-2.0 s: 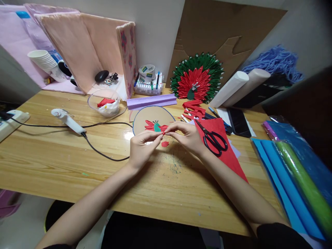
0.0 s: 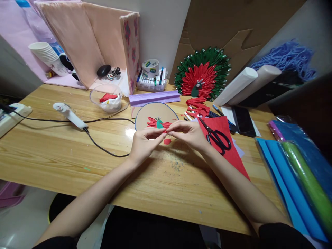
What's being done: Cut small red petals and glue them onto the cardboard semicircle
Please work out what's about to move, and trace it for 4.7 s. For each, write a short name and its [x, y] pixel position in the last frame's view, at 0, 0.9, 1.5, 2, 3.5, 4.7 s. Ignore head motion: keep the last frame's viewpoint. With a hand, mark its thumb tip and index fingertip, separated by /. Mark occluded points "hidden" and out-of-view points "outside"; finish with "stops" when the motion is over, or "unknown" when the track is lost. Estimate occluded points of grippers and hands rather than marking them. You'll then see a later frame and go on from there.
small folded red petal: [167, 132] [166, 132] [166, 132] [166, 130] [167, 129] [173, 119]
left hand: [167, 135]/[168, 130] [166, 136]/[168, 128] [165, 135]/[167, 130] [164, 135]/[167, 130] [165, 133]/[165, 130] [154, 130]/[141, 115]
right hand: [169, 134]/[167, 132] [168, 134]/[168, 130] [168, 134]/[168, 130] [169, 132]/[168, 130] [168, 133]/[168, 125] [174, 118]/[174, 117]

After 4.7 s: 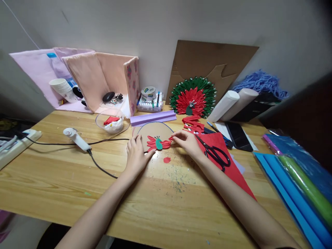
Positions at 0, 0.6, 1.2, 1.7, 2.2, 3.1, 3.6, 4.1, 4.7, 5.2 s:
cardboard semicircle with blue rim: [156, 136] [152, 135] [154, 135] [148, 128] [143, 120] [141, 124] [149, 129] [150, 120] [146, 120] [146, 120]
small folded red petal: [171, 138] [163, 139] [163, 141] hidden hidden hidden hidden hidden hidden hidden
green peacock body cutout: [159, 145] [156, 144] [158, 145] [151, 137] [147, 133] [146, 135] [153, 141] [151, 132] [145, 134] [144, 134]
left hand: [154, 149]/[142, 135] [151, 146]/[137, 131] [145, 138]/[143, 133] [133, 131]/[134, 128] [126, 129]/[126, 124] [124, 130]/[125, 126] [132, 131]/[133, 128] [141, 135]/[141, 133] [147, 138]/[147, 140] [147, 139]/[148, 141]
right hand: [172, 137]/[172, 136] [163, 138]/[162, 138] [163, 140]/[163, 139] [181, 125]/[181, 124] [168, 135]/[169, 139] [181, 130]/[178, 132] [172, 128]/[171, 130] [168, 129]/[169, 130] [162, 134]/[164, 131] [162, 134]/[167, 135]

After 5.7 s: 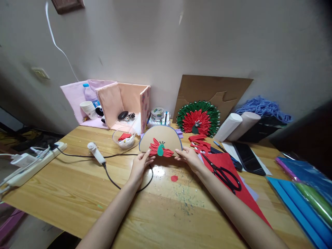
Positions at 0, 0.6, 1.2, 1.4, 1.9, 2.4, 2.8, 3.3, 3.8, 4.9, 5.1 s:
cardboard semicircle with blue rim: [161, 140] [163, 157] [158, 157] [169, 164] [170, 166] [169, 168] [169, 168] [169, 168] [169, 168] [162, 158] [161, 155]
small oval red petal: [174, 178] [178, 175] [182, 172] [194, 171] [191, 163] [167, 166] [168, 166] [169, 167] [169, 167] hidden hidden
green peacock body cutout: [160, 150] [166, 167] [161, 165] [172, 174] [172, 179] [172, 179] [172, 179] [172, 179] [172, 179] [166, 168] [166, 165]
left hand: [151, 151]/[151, 155] [147, 149]/[145, 146] [143, 148]/[142, 146] [153, 154]/[151, 151] [158, 155]/[159, 149] [158, 155]/[160, 150] [158, 156]/[161, 150] [158, 156]/[160, 151] [158, 156]/[160, 151] [150, 150]/[149, 146] [148, 148]/[147, 146]
right hand: [175, 150]/[176, 150] [191, 157]/[189, 162] [184, 173]/[185, 174] [195, 171]/[200, 174] [193, 166]/[194, 161] [166, 164]/[166, 165] [168, 164]/[167, 167] [169, 167]/[168, 169] [169, 165]/[169, 168] [178, 148]/[177, 147] [177, 148]/[178, 148]

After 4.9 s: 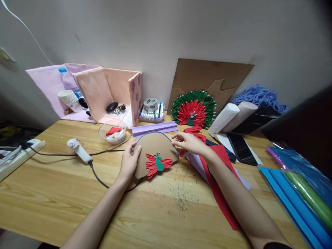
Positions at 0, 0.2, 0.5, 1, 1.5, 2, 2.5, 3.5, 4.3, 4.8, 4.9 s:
cardboard semicircle with blue rim: [155, 154] [154, 150] [165, 120] [214, 99] [225, 119] [187, 119] [154, 136] [152, 142] [152, 140] [164, 134] [159, 139]
green peacock body cutout: [159, 164] [159, 161] [165, 131] [209, 104] [220, 129] [186, 131] [155, 148] hidden hidden [160, 144] [156, 149]
left hand: [141, 146]/[140, 141] [139, 143]/[138, 141] [138, 144]/[140, 145] [143, 147]/[145, 148] [150, 150]/[149, 149] [147, 150]/[150, 150] [141, 146]/[150, 152] [147, 152]/[148, 144] [147, 155]/[152, 145] [153, 157]/[147, 145] [155, 161]/[152, 146]
right hand: [172, 142]/[171, 141] [171, 142]/[173, 142] [185, 123]/[188, 127] [237, 105]/[237, 108] [255, 128]/[254, 131] [212, 125]/[214, 129] [176, 138]/[179, 141] [165, 169]/[161, 169] [167, 164]/[159, 158] [183, 139]/[183, 140] [179, 142]/[179, 144]

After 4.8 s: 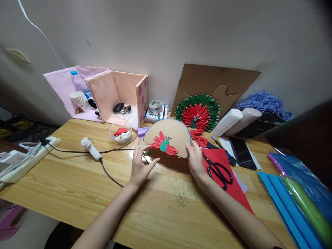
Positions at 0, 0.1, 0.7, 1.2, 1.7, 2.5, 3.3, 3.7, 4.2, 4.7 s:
cardboard semicircle with blue rim: [168, 138] [164, 142] [161, 149] [162, 152] [169, 154] [177, 151] [181, 151] [184, 150] [181, 153] [183, 151]
green peacock body cutout: [164, 146] [161, 151] [160, 158] [161, 159] [167, 162] [171, 156] hidden hidden hidden hidden
left hand: [157, 158]/[152, 147] [159, 161]/[157, 148] [159, 163]/[162, 155] [160, 165]/[165, 159] [168, 161]/[169, 162] [170, 151]/[173, 156] [161, 141]/[162, 134] [177, 155]/[173, 154] [176, 157]/[176, 159] [172, 153]/[173, 149]
right hand: [186, 143]/[185, 143] [182, 145]/[182, 147] [178, 149]/[180, 152] [179, 151]/[178, 153] [186, 155]/[185, 155] [192, 154]/[191, 155] [200, 157]/[199, 155] stops

